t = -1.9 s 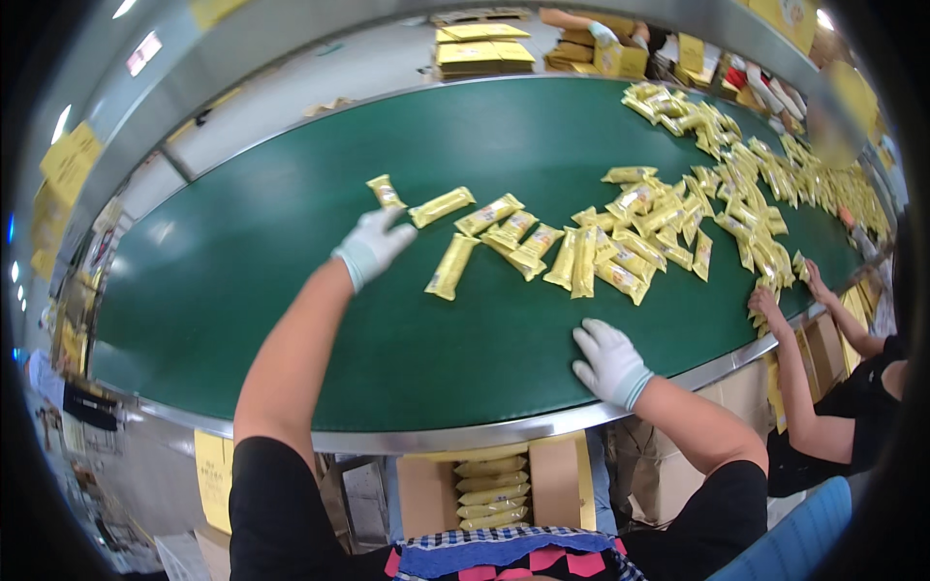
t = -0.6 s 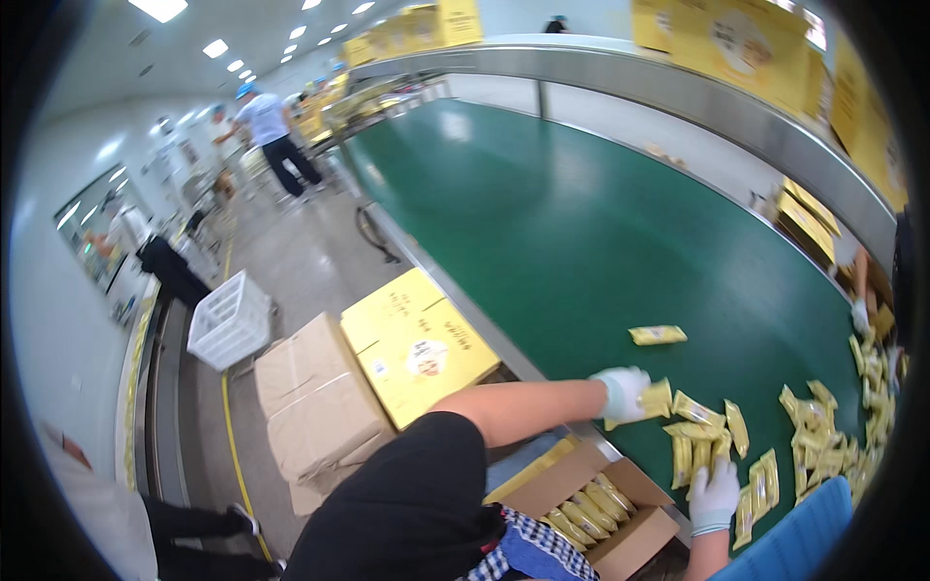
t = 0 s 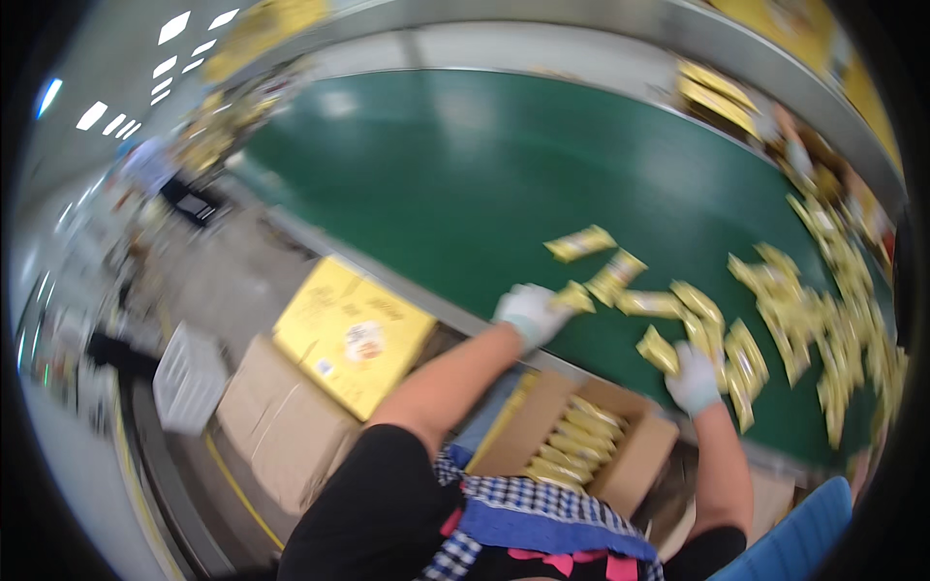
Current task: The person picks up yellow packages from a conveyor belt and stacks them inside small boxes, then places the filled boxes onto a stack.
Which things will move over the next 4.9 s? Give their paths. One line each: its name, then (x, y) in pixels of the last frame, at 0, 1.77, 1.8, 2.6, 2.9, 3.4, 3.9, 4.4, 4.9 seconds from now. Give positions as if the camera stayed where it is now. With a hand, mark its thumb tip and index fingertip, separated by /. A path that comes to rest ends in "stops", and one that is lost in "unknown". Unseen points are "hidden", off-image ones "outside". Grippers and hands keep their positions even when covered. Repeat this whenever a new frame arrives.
bunch of yellow snack packets: (567, 301) (584, 269) (585, 276) (589, 423) (585, 500) (571, 485) stops
bunch of yellow snack packets: (663, 353) (695, 385) (696, 385) (578, 466) (600, 431) (620, 444) stops
bunch of yellow snack packets: hidden (670, 309) (670, 309) (670, 309) (670, 309) (670, 309) (674, 293) (672, 308) (636, 327)
bunch of yellow snack packets: hidden (754, 379) (754, 379) (754, 379) (754, 379) (754, 379) (723, 386) (738, 346) (702, 376)
left hand: (576, 310)/(548, 314) (582, 302)/(570, 254) (580, 306)/(570, 257) (562, 456)/(606, 387) (552, 525)/(597, 474) (622, 409)/(617, 403) (643, 293)/(656, 278) (648, 315)/(649, 297) (620, 341)/(611, 317)
right hand: (672, 377)/(681, 351) (681, 422)/(721, 370) (682, 421)/(722, 370) (585, 477)/(609, 421) (607, 465)/(614, 421) (701, 417)/(701, 409) (718, 386)/(730, 389) (731, 365)/(741, 361) (693, 419)/(713, 379)

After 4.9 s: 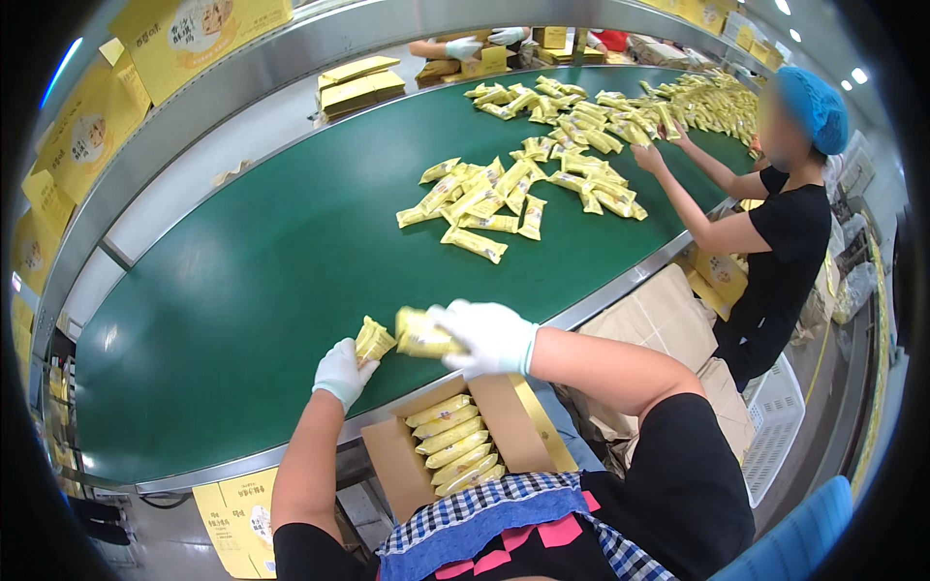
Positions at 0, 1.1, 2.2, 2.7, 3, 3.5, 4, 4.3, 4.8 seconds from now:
yellow cardboard box: (453, 443) (433, 433) outside outside stops
yellow cardboard box: (546, 428) (546, 428) (546, 428) (546, 428) (486, 434) (506, 426) (553, 442) (521, 427) (545, 436)
left hand: (371, 361)/(350, 354) (395, 448)/(368, 418) (377, 380)/(346, 370) (381, 404)/(352, 390) (415, 453)/(386, 437) (425, 460)/(423, 451) (427, 501)/(419, 480) (460, 496)/(423, 465) (483, 483)/(437, 456)
right hand: (454, 362)/(437, 325) (458, 388)/(459, 380) outside (291, 121)/(284, 81) (523, 414)/(510, 390) (558, 377)/(565, 371) (571, 350)/(571, 320) (530, 400)/(536, 340) (543, 395)/(549, 339)

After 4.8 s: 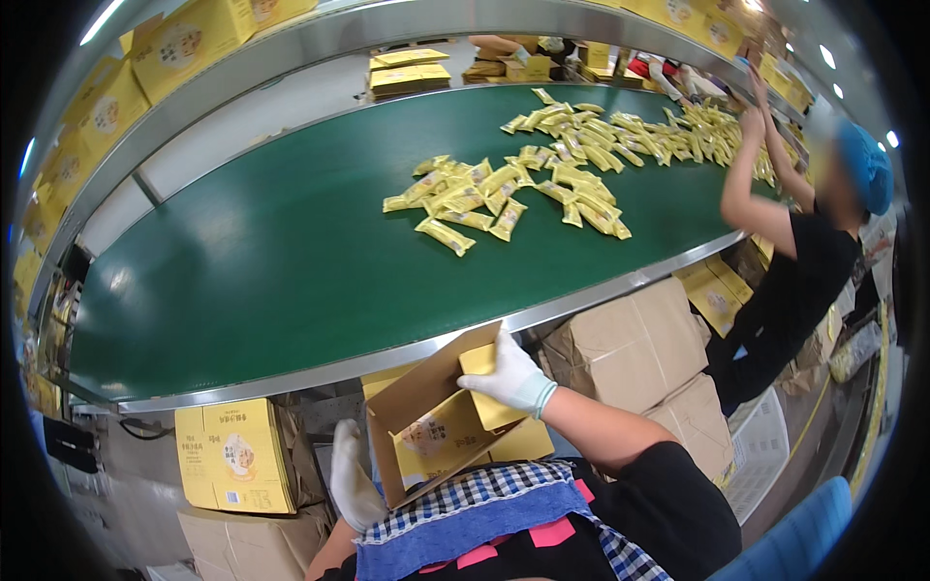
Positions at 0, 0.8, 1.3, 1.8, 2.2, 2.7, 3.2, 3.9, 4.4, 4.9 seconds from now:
yellow cardboard box: (443, 414) (427, 404) (417, 417) (451, 405) (477, 361) stops
bunch of yellow snack packets: hidden hidden hidden hidden (427, 191) (432, 213) (401, 289) (371, 336) (451, 302) (398, 330)
bunch of yellow snack packets: hidden hidden hidden hidden (579, 207) (518, 216) (542, 226) (524, 297) (452, 237) (530, 288)
left hand: (379, 442)/(349, 408) (371, 429)/(365, 394) (378, 426)/(380, 394) (394, 432)/(394, 424) (370, 249)/(350, 223) (427, 225)/(411, 217) (393, 313)/(382, 296) (366, 356)/(349, 338) (448, 330)/(436, 299) (399, 358)/(374, 311)
right hand: (462, 381)/(484, 331) (459, 437)/(401, 380) (459, 417)/(450, 413) (501, 379)/(497, 373) (586, 232)/(598, 216) (526, 235)/(532, 204) (552, 250)/(560, 237) (544, 316)/(539, 281) (448, 259)/(473, 240) (547, 313)/(545, 270)

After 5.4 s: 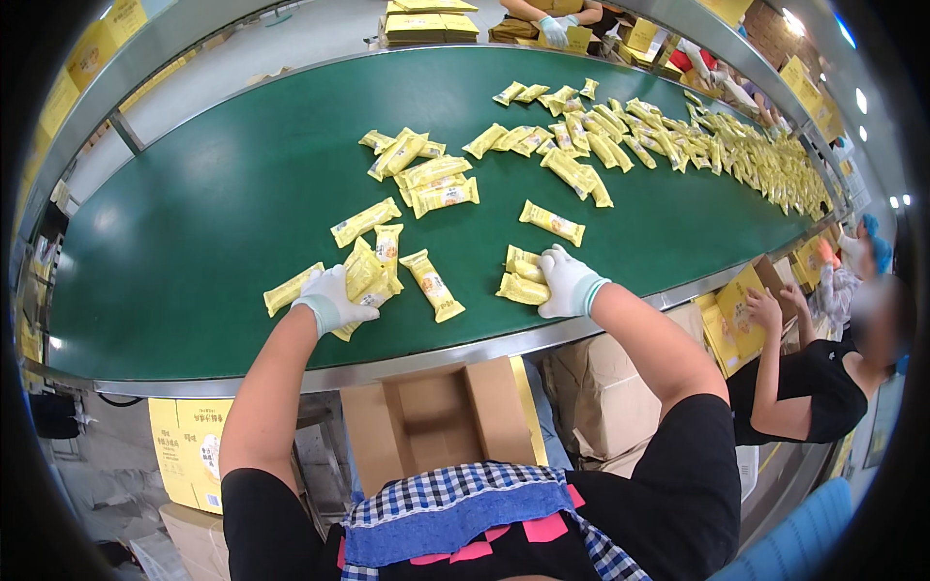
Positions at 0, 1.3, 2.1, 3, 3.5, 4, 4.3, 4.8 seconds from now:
bunch of yellow snack packets: (363, 283) (351, 303) (478, 463) (489, 437) stops
bunch of yellow snack packets: (525, 276) (517, 295) (436, 386) (485, 391) stops
bunch of yellow snack packets: hidden hidden (293, 303) (291, 278) (396, 157) (354, 251) (375, 310) (337, 331)
bunch of yellow snack packets: hidden hidden hidden hidden hidden (535, 254) (537, 258) (515, 298)
left hand: (374, 316)/(341, 283) (357, 332)/(320, 276) (466, 495)/(460, 438) (310, 287)/(292, 276) (397, 170)/(381, 150) (353, 270)/(337, 246) (357, 327)/(348, 293) (336, 351)/(318, 345)
right hand: (541, 311)/(543, 265) (530, 329)/(529, 259) (473, 408)/(428, 369) (433, 204)/(435, 193) (402, 172)/(403, 149) (533, 223)/(534, 205) (544, 283)/(539, 263) (532, 310)/(526, 290)

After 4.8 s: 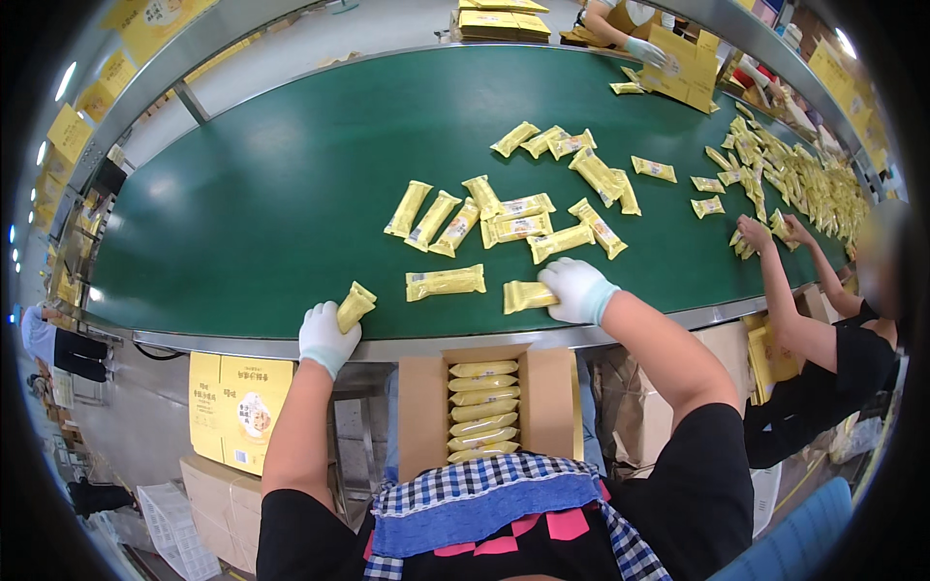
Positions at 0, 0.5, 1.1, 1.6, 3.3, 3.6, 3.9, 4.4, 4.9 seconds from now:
bunch of yellow snack packets: (355, 305) (418, 286) (446, 305) (433, 217) (523, 435) (523, 435) (523, 435) (523, 435) hidden
bunch of yellow snack packets: (529, 296) (553, 245) (508, 239) (529, 291) (525, 388) (525, 388) (525, 388) (525, 388) hidden
bunch of yellow snack packets: hidden hidden hidden hidden (488, 248) (474, 232) (497, 276) (500, 290) (578, 386)
bunch of yellow snack packets: hidden hidden hidden (597, 228) (597, 228) (567, 209) (512, 218) (564, 293) (532, 403)
left hand: (353, 325)/(338, 317) (413, 319)/(390, 282) (444, 339)/(426, 288) (446, 226)/(415, 208) (523, 404)/(522, 395) (485, 268)/(459, 241) (483, 311)/(472, 289) (485, 304)/(470, 289) (553, 404)/(557, 352)
right hand: (545, 311)/(541, 290) (560, 271)/(559, 235) (529, 274)/(526, 231) (551, 322)/(531, 267) (559, 373)/(544, 369) (574, 230)/(577, 207) (534, 222)/(525, 210) (581, 314)/(576, 273) (528, 401)/(509, 369)

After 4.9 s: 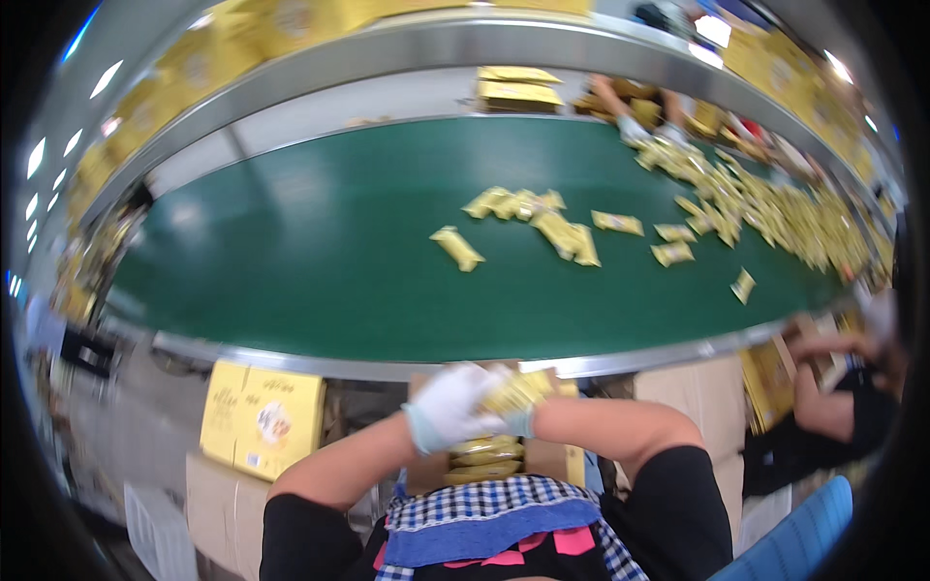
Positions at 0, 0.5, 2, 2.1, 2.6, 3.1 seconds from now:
yellow cardboard box: (487, 436) (524, 415) outside outside (785, 54) (785, 54)
bunch of yellow snack packets: (516, 392) (522, 416) hidden hidden hidden hidden
left hand: (501, 413)/(508, 370) (516, 440)/(521, 386) (436, 349)/(413, 329) (439, 352)/(415, 332) (439, 366)/(416, 342) (444, 439)/(429, 428)
right hand: (491, 422)/(477, 393) (559, 390)/(556, 380) outside outside (511, 444)/(500, 425) (585, 452)/(597, 448)

